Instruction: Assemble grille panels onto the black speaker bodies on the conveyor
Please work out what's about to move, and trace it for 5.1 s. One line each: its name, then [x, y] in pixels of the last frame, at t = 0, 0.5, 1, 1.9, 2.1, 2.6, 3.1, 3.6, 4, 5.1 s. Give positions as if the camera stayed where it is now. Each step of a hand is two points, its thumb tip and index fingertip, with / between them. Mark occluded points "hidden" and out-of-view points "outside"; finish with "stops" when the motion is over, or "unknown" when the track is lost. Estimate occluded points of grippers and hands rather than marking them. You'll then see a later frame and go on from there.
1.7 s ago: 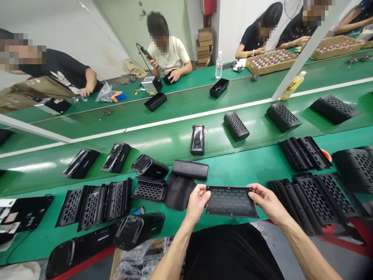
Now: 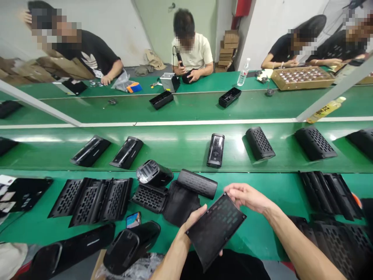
black perforated grille panel: [216, 230] [181, 210] [206, 223] [207, 243] hidden hidden hidden hidden hidden [243, 135]
black mesh fabric sheet: [216, 231] [185, 211] [209, 217] hidden hidden hidden hidden hidden hidden hidden
black speaker body: [216, 150] [216, 148] [218, 165] [224, 231] [226, 222] [236, 227] [243, 225] [244, 236] [246, 238] [242, 137]
left hand: [206, 202]/[221, 223] [170, 200]/[204, 208] [190, 219]/[218, 197] [213, 235]/[226, 205] [216, 226]/[220, 196] [208, 229]/[206, 177] unknown
right hand: [228, 187]/[226, 186] [215, 145]/[217, 146] unknown

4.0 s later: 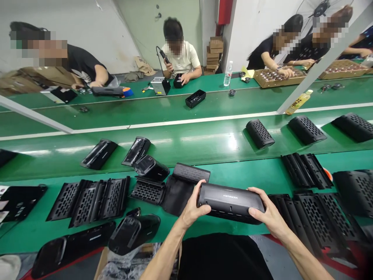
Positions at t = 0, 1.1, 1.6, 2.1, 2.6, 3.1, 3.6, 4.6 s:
black perforated grille panel: hidden [232, 122] [238, 131] stops
black speaker body: [231, 203] [231, 124] [238, 132] stops
black perforated grille panel: hidden hidden hidden [321, 208] [230, 187] [229, 193] stops
black mesh fabric sheet: hidden hidden hidden hidden hidden hidden [179, 196] [224, 207]
black perforated grille panel: hidden hidden hidden hidden [312, 202] [308, 202] [282, 189] [247, 172]
left hand: [209, 203]/[205, 181] [207, 180]/[207, 182] [221, 190]/[220, 192] [212, 195]/[211, 196] [208, 197]/[207, 200] [187, 203]/[184, 203] [188, 203]/[189, 205] [215, 192]/[217, 200]
right hand: [249, 206]/[248, 190] [233, 147]/[234, 147] [312, 211]/[310, 214] [330, 206]/[325, 209] [232, 194]/[232, 196] [299, 179]/[303, 179] unknown

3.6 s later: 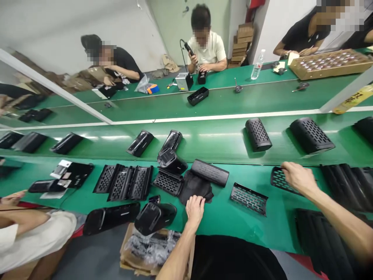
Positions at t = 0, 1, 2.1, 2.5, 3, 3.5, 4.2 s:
black perforated grille panel: [249, 198] [249, 198] [254, 210] [251, 214] [250, 218] [247, 218] [244, 214]
black mesh fabric sheet: [196, 191] [243, 212] [254, 212] [251, 216] [250, 219] [247, 219] [244, 215]
black perforated grille panel: [311, 201] [269, 176] stops
left hand: [204, 200]/[204, 201] [234, 194]/[235, 202] [238, 197]/[233, 202] [232, 207]/[229, 210] [229, 207]/[226, 213] [226, 205]/[225, 209] [223, 203]/[222, 206]

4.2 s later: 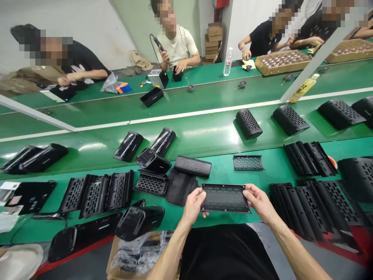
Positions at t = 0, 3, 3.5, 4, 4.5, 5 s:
black perforated grille panel: [226, 198] [184, 204] [178, 215] hidden hidden hidden
black mesh fabric sheet: [226, 198] [192, 201] hidden hidden hidden hidden
black speaker body: [153, 161] hidden [209, 204] [204, 205] [200, 179] [213, 192]
left hand: [206, 191]/[206, 195] [170, 198]/[201, 179] [187, 204]/[206, 186] [191, 202]/[209, 184] [193, 182]/[197, 166] [193, 191]/[189, 153]

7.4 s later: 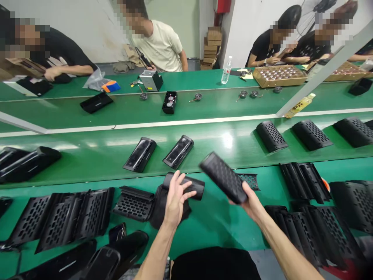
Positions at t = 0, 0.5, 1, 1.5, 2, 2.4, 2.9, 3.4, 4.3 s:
black perforated grille panel: hidden [234, 141] [242, 143] stops
black speaker body: [230, 171] [233, 143] [242, 144] stops
black perforated grille panel: [249, 181] [249, 181] [227, 208] [224, 204] [224, 204] [225, 205] [232, 228] [229, 240] [227, 233]
black mesh fabric sheet: hidden hidden [169, 211] [186, 248] [224, 216] [224, 211] [232, 232] [229, 242] [227, 235]
left hand: [182, 186]/[181, 173] [179, 206]/[180, 204] [173, 224]/[173, 222] [184, 243]/[180, 248] [208, 203]/[211, 209] [212, 210]/[208, 203] [214, 221]/[206, 220] [206, 233]/[203, 231] [203, 226]/[201, 224]

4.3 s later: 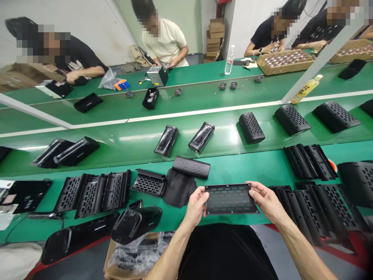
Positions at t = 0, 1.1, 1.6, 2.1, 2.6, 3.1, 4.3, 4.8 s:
black perforated grille panel: [230, 198] [228, 193] [217, 182] [182, 175] [180, 185] [192, 193] hidden hidden
black mesh fabric sheet: [230, 200] [228, 194] [217, 182] [182, 175] [180, 185] [193, 193] hidden hidden
black speaker body: [201, 137] [201, 137] [201, 137] [206, 135] [216, 149] [242, 185] [202, 198] [211, 194]
left hand: [209, 192]/[207, 194] [206, 186]/[207, 188] [189, 183]/[200, 175] [169, 183]/[183, 168] [158, 185]/[186, 169] [170, 194]/[200, 174] [189, 198]/[204, 179] [187, 190]/[184, 156]
right hand: [250, 190]/[245, 184] [247, 187]/[244, 180] [237, 178]/[234, 173] [205, 138]/[211, 140] unknown

